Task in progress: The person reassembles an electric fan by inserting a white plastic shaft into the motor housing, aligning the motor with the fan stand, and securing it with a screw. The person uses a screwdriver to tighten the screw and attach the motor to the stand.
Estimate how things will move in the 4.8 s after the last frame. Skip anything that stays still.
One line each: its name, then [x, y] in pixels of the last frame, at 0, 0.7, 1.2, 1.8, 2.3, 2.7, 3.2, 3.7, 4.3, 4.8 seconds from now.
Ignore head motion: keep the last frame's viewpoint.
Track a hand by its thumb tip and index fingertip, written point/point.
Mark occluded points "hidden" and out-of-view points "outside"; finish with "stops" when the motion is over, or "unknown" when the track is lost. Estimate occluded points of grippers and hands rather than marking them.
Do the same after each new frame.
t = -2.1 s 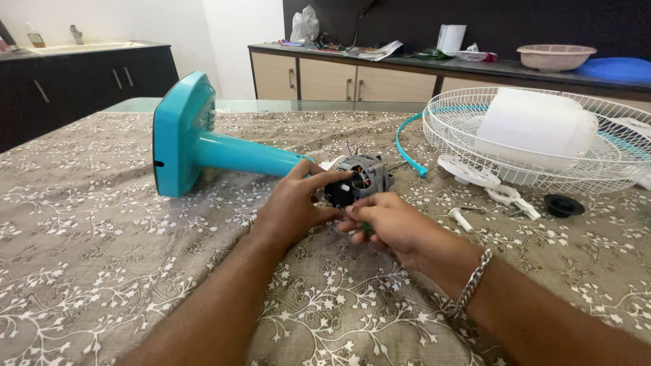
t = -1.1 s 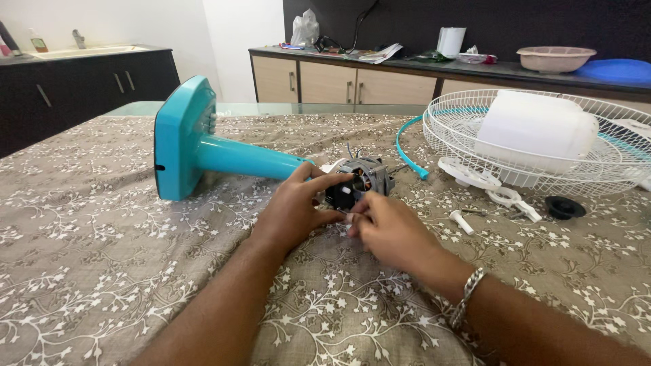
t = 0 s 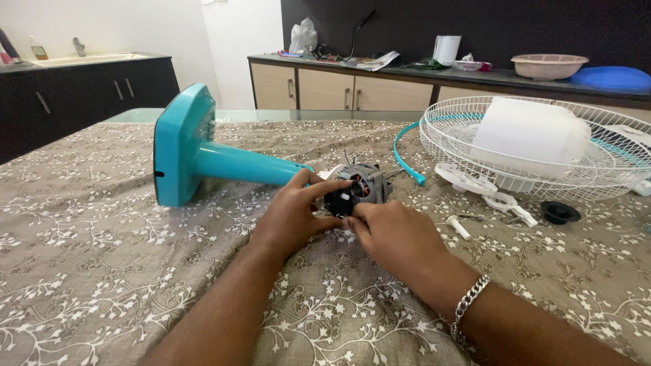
green-handled screwdriver: [355, 223] [362, 223] [361, 226] [366, 228] hidden hidden hidden [372, 230] hidden hidden
right hand: [352, 223]/[367, 227] [355, 226]/[368, 225] [351, 228]/[362, 234] [358, 231]/[357, 229] [357, 225]/[367, 230] [353, 227]/[350, 234] [355, 229]/[362, 233] [359, 217]/[352, 231] [354, 223]/[370, 233] [353, 216]/[350, 236]

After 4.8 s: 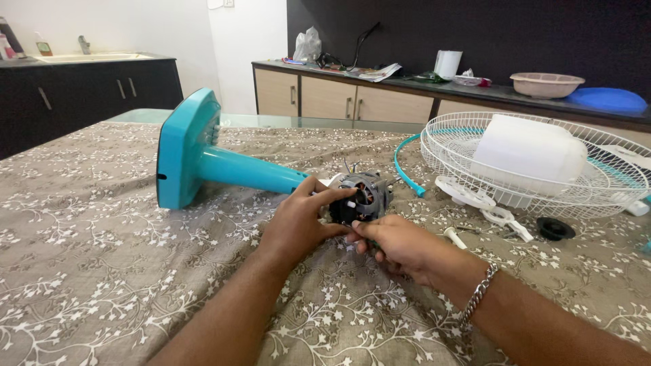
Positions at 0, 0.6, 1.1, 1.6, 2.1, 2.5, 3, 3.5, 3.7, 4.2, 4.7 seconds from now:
green-handled screwdriver: hidden [513, 240] [506, 250] [497, 245] stops
left hand: [349, 236]/[353, 191] [356, 239]/[352, 178] [356, 239]/[354, 185] [312, 179]/[314, 166] [251, 173]/[239, 184] [276, 169]/[270, 182] [283, 166]/[287, 176] [289, 167]/[288, 173] [288, 167]/[289, 173] [291, 168]/[292, 183] [338, 198]/[314, 184]
right hand: [356, 225]/[352, 244] [484, 233]/[481, 226] [462, 222]/[471, 222] [352, 212]/[383, 165] [339, 226]/[365, 178] [346, 222]/[375, 177] [353, 217]/[385, 182] [347, 239]/[379, 180] [350, 241]/[375, 182] [342, 240]/[372, 183] [405, 210]/[419, 194]

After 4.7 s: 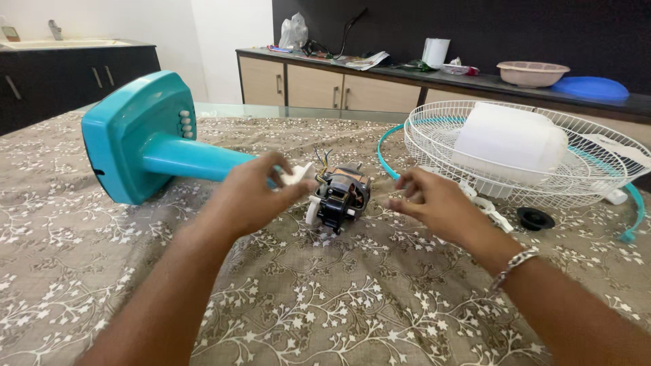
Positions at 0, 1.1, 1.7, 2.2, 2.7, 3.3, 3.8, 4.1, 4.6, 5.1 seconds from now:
left hand: [310, 194]/[287, 179] [347, 217]/[347, 170] [345, 212]/[347, 166] [344, 212]/[346, 167] stops
right hand: [383, 205]/[399, 188] [386, 186]/[386, 186] [384, 189]/[383, 189] [385, 191]/[382, 189] [384, 188]/[375, 184] [378, 200]/[380, 176] [390, 202]/[384, 192] [390, 205]/[386, 188] stops

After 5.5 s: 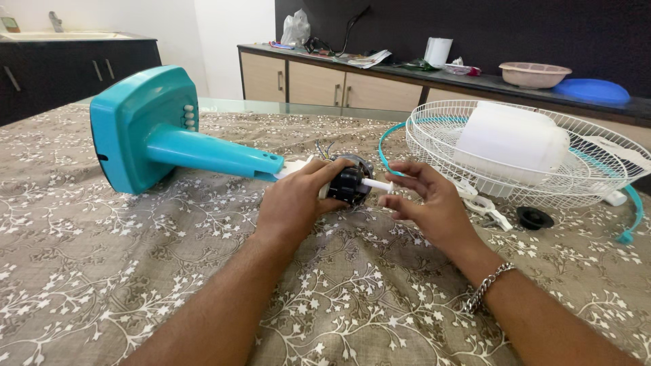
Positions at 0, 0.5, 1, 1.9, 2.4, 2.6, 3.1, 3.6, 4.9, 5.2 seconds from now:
left hand: [344, 206]/[348, 162] [344, 206]/[347, 161] [345, 205]/[348, 162] [344, 206]/[349, 161] [345, 206]/[349, 162] [345, 206]/[348, 162] [343, 207]/[347, 163] [345, 207]/[348, 162] [344, 206]/[330, 171] [344, 206]/[331, 169]
right hand: [389, 197]/[393, 172] [394, 193]/[389, 183] [389, 191]/[383, 180] [387, 195]/[384, 177] [388, 189]/[381, 180] [388, 193]/[385, 178] [385, 193]/[379, 180] [385, 193]/[383, 178] stops

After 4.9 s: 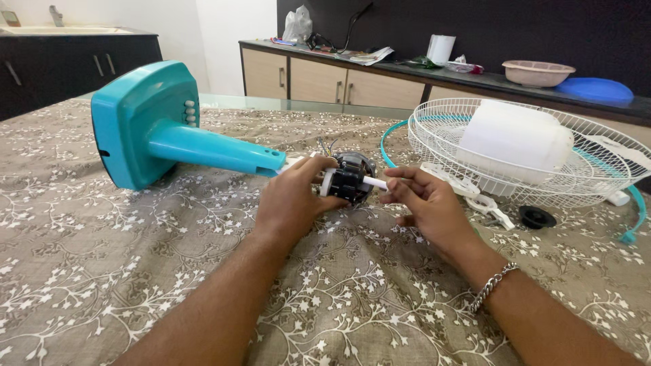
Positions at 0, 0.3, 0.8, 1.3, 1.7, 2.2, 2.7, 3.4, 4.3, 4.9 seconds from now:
white plastic shaft knob: [377, 183] [377, 182] [377, 182] [377, 183] [376, 181] [376, 182] [378, 181] [377, 188] [396, 182] hidden
left hand: [345, 205]/[331, 168] [345, 204]/[332, 166] [346, 204]/[331, 166] [346, 205]/[331, 166] [346, 203]/[331, 165] [347, 207]/[331, 165] [347, 206]/[331, 165] [344, 212]/[324, 170] [208, 155]/[154, 166] [229, 155]/[229, 164]
right hand: [393, 188]/[386, 181] [395, 189]/[389, 178] [395, 185]/[392, 176] [390, 192]/[389, 176] [394, 186]/[390, 176] [393, 187]/[390, 176] [388, 196]/[392, 173] [387, 197]/[382, 185] [364, 196]/[389, 162] [327, 215]/[325, 150]

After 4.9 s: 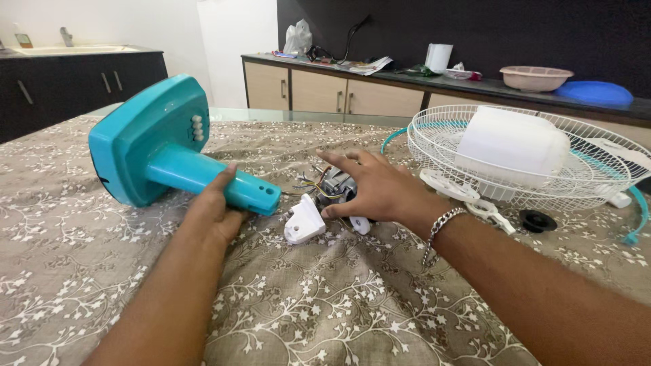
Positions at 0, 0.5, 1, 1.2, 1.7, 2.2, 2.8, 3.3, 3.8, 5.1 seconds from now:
teal fan stand: [168, 155] [165, 150] [170, 140] [168, 151] [172, 151] [151, 147] [160, 144] [166, 138] [169, 142] [169, 145]
fan motor assembly: [339, 190] [351, 200] [363, 192] [364, 190] [367, 185] [364, 193] [376, 186] stops
left hand: [231, 165]/[232, 174] [229, 164]/[238, 170] [247, 159]/[254, 162] [257, 161]/[257, 164] [257, 165]/[257, 164] [246, 167]/[244, 162] [253, 159]/[257, 150] [264, 164]/[262, 155] [266, 166]/[262, 157] [256, 167]/[258, 161]
right hand: [327, 222]/[324, 158] [336, 214]/[328, 180] [344, 191]/[355, 165] [349, 188]/[360, 161] [352, 187]/[361, 159] [350, 198]/[349, 163] [312, 165]/[316, 164] [311, 174]/[308, 180] [313, 176]/[307, 183] [305, 176]/[300, 183]

